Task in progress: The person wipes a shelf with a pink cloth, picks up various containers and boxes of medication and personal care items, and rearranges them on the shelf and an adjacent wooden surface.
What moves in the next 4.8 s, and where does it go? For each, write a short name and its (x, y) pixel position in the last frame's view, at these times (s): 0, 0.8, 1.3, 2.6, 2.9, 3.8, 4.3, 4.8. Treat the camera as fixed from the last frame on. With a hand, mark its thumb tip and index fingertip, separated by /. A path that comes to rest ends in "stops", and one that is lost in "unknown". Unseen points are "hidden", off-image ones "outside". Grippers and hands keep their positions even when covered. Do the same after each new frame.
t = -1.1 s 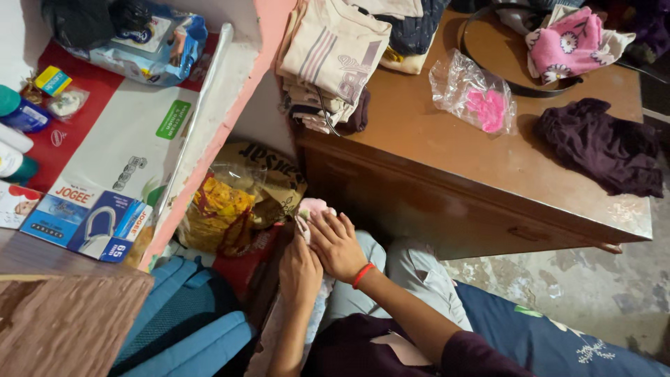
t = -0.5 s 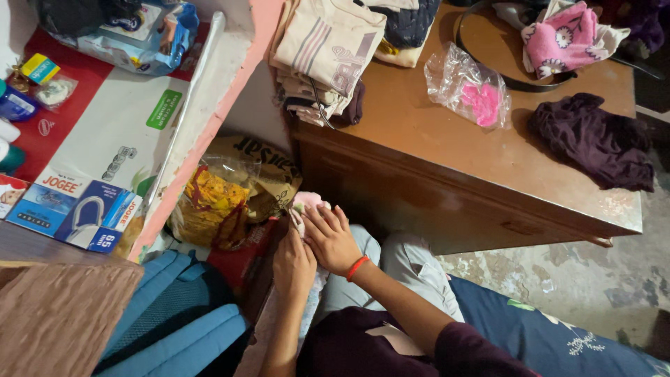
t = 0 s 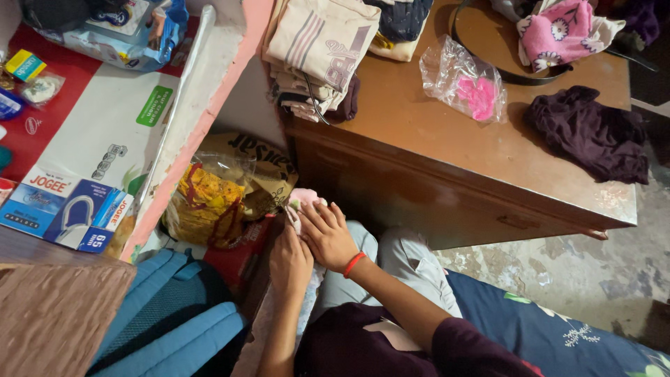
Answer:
small pink folded cloth: (306, 204) (305, 205) (305, 202) (453, 129) stops
left hand: (301, 238)/(288, 216) (299, 238)/(286, 213) (300, 236)/(287, 213) (318, 237)/(305, 219) stops
right hand: (304, 237)/(301, 213) (303, 235)/(300, 213) (304, 234)/(300, 211) (435, 162)/(455, 125) stops

